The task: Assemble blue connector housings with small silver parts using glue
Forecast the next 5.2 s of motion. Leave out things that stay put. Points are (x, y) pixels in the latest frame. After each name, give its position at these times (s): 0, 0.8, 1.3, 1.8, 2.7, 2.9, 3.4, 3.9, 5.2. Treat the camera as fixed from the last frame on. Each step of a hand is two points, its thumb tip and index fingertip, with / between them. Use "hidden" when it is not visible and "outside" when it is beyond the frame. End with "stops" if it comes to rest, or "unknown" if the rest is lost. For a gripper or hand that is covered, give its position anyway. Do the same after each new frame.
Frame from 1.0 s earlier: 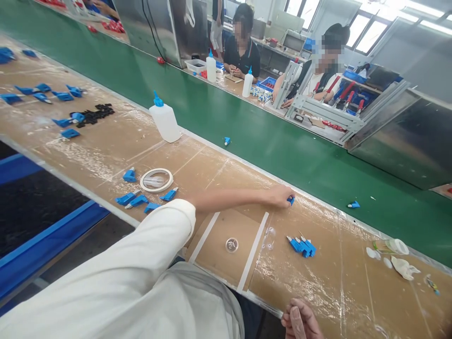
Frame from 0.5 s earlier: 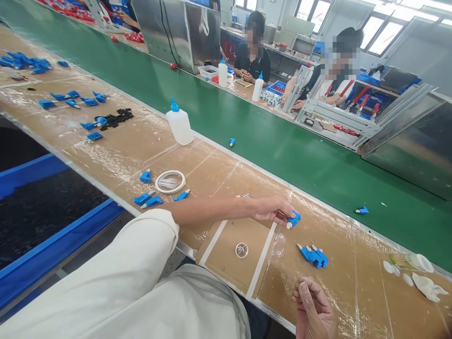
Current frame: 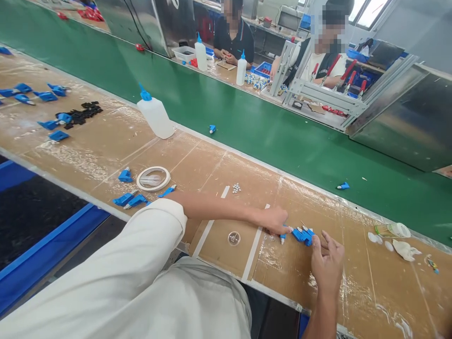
blue connector housing: (343, 186) (343, 186) (343, 186) (298, 195) (238, 206) (237, 204) (232, 200) (233, 201) (234, 207)
wooden glue toothpick: (235, 239) (235, 239) (235, 239) (235, 239) (235, 239) (235, 239) (235, 233) (235, 233) (253, 223)
left hand: (290, 235)/(276, 234) (283, 208)/(277, 209) (316, 181)/(315, 177) (328, 185)/(328, 184) (251, 202)/(257, 203) (250, 202)/(254, 202) (248, 200)/(250, 200) (248, 202)/(251, 200) (247, 213)/(253, 213)
right hand: (313, 237)/(317, 233) (300, 242)/(314, 227) (322, 242)/(318, 250) (326, 247)/(320, 251) (253, 245)/(255, 243) (243, 237)/(247, 232) (234, 229)/(234, 229) (240, 233)/(237, 235) (253, 225)/(251, 225)

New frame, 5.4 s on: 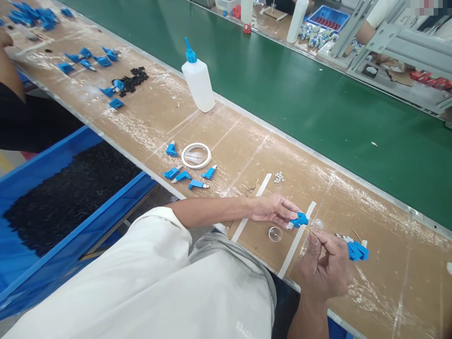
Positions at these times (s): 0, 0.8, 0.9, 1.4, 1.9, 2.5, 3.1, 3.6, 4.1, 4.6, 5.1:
blue connector housing: (299, 220) (291, 182) (286, 167) (270, 143) (272, 141) (286, 163) (293, 173) (296, 190) (290, 192) (293, 193) (295, 199)
wooden glue toothpick: (310, 232) (280, 233) stops
small silver part: hidden hidden hidden hidden hidden (308, 226) (313, 227) (301, 216) (297, 216) stops
left hand: (300, 219)/(303, 218) (290, 181)/(298, 179) (283, 167)/(292, 164) (272, 148)/(275, 145) (274, 149)/(279, 145) (279, 166)/(284, 161) (286, 175)/(291, 172) (298, 195)/(305, 190) (299, 203)/(307, 198) (301, 206)/(307, 198) (301, 210)/(306, 203)
right hand: (311, 237)/(310, 237) (284, 237)/(283, 231) (290, 236)/(291, 227) (285, 179)/(283, 182) (291, 186)/(291, 188) (313, 223)/(309, 219) (319, 231)/(316, 223) (303, 217)/(305, 217) (300, 216)/(301, 217) (297, 216)/(300, 218) (297, 219)/(302, 221)

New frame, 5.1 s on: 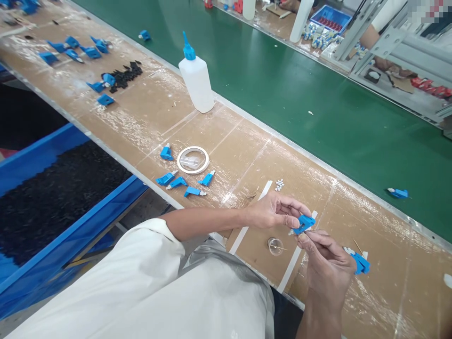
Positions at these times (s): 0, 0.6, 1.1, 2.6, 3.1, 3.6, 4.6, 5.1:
blue connector housing: (304, 224) (293, 222) (289, 222) (318, 142) (263, 119) stops
blue connector housing: (399, 193) (399, 193) (399, 193) (399, 193) (399, 193) (436, 207) (285, 238) (294, 232)
wooden glue toothpick: (279, 248) (279, 248) (279, 248) (279, 248) (279, 248) (279, 248) (280, 247) (298, 254)
left hand: (305, 228)/(309, 217) (307, 232)/(313, 221) (306, 232)/(311, 222) (307, 148)/(305, 143) (348, 163)/(349, 157) (349, 173)/(354, 169) (305, 208)/(304, 204) (307, 217)/(310, 217)
right hand: (300, 235)/(305, 237) (304, 239)/(308, 242) (301, 240)/(308, 247) (336, 257)/(334, 258) unknown

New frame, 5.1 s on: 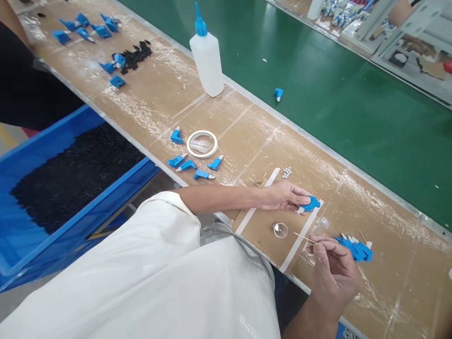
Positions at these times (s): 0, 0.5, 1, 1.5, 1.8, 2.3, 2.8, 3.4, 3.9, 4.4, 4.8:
blue connector housing: (310, 204) (316, 219) (314, 218) (313, 217) (313, 217) (310, 203) (291, 135) (287, 137) (288, 139) (290, 141) (296, 150)
wooden glue toothpick: (304, 238) (325, 234) (320, 230) (319, 232) (321, 232) (292, 236) (286, 230) stops
small silver part: hidden hidden hidden hidden hidden hidden hidden hidden hidden (300, 191) (317, 200)
left hand: (316, 204)/(318, 205) (318, 216)/(321, 221) (317, 219)/(321, 220) (317, 217)/(319, 219) (316, 216)/(319, 219) (311, 201)/(318, 204) (286, 138)/(296, 133) (288, 142)/(293, 140) (291, 144)/(293, 143) (291, 149)/(292, 147) (295, 155)/(297, 154)
right hand: (318, 244)/(318, 246) (332, 242)/(335, 246) (321, 239)/(328, 242) (319, 240)/(322, 243) (321, 240)/(326, 247) (301, 241)/(299, 238) (306, 201)/(303, 200) (293, 174)/(287, 178) (291, 179)/(290, 181) (298, 186)/(300, 192) (320, 200)/(315, 199)

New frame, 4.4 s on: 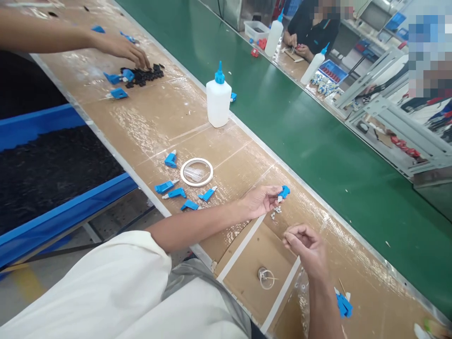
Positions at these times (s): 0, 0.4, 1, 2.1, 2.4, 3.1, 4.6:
blue connector housing: (284, 192) (285, 200) (288, 208) (301, 242) (301, 242) (299, 241) (301, 245)
small silver part: (286, 234) (304, 253) (306, 257) (298, 253) stops
left hand: (280, 190)/(282, 190) (284, 197)/(286, 197) (289, 204)/(292, 205) (305, 242)/(307, 238) (304, 242)/(307, 238) (302, 246)/(305, 236) (303, 253)/(304, 240)
right hand: (285, 230)/(286, 236) (307, 253)/(302, 250) (309, 257)/(301, 252) (300, 255)/(297, 254) (299, 254)/(296, 254) (294, 252)/(293, 252) (297, 254)/(295, 254)

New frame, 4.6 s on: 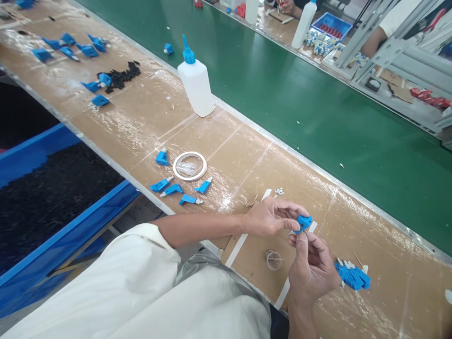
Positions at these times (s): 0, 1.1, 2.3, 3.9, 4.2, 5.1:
blue connector housing: (303, 223) (303, 232) (300, 232) (326, 161) stops
blue connector housing: hidden hidden hidden hidden (343, 284) (332, 294)
left hand: (306, 231)/(309, 218) (306, 236)/(308, 224) (306, 235)/(307, 225) (351, 286)/(363, 283) (328, 280)/(333, 283) (338, 323)/(327, 290)
right hand: (302, 233)/(301, 234) (301, 243)/(298, 242) (300, 242)/(298, 230) outside outside (340, 301)/(326, 277)

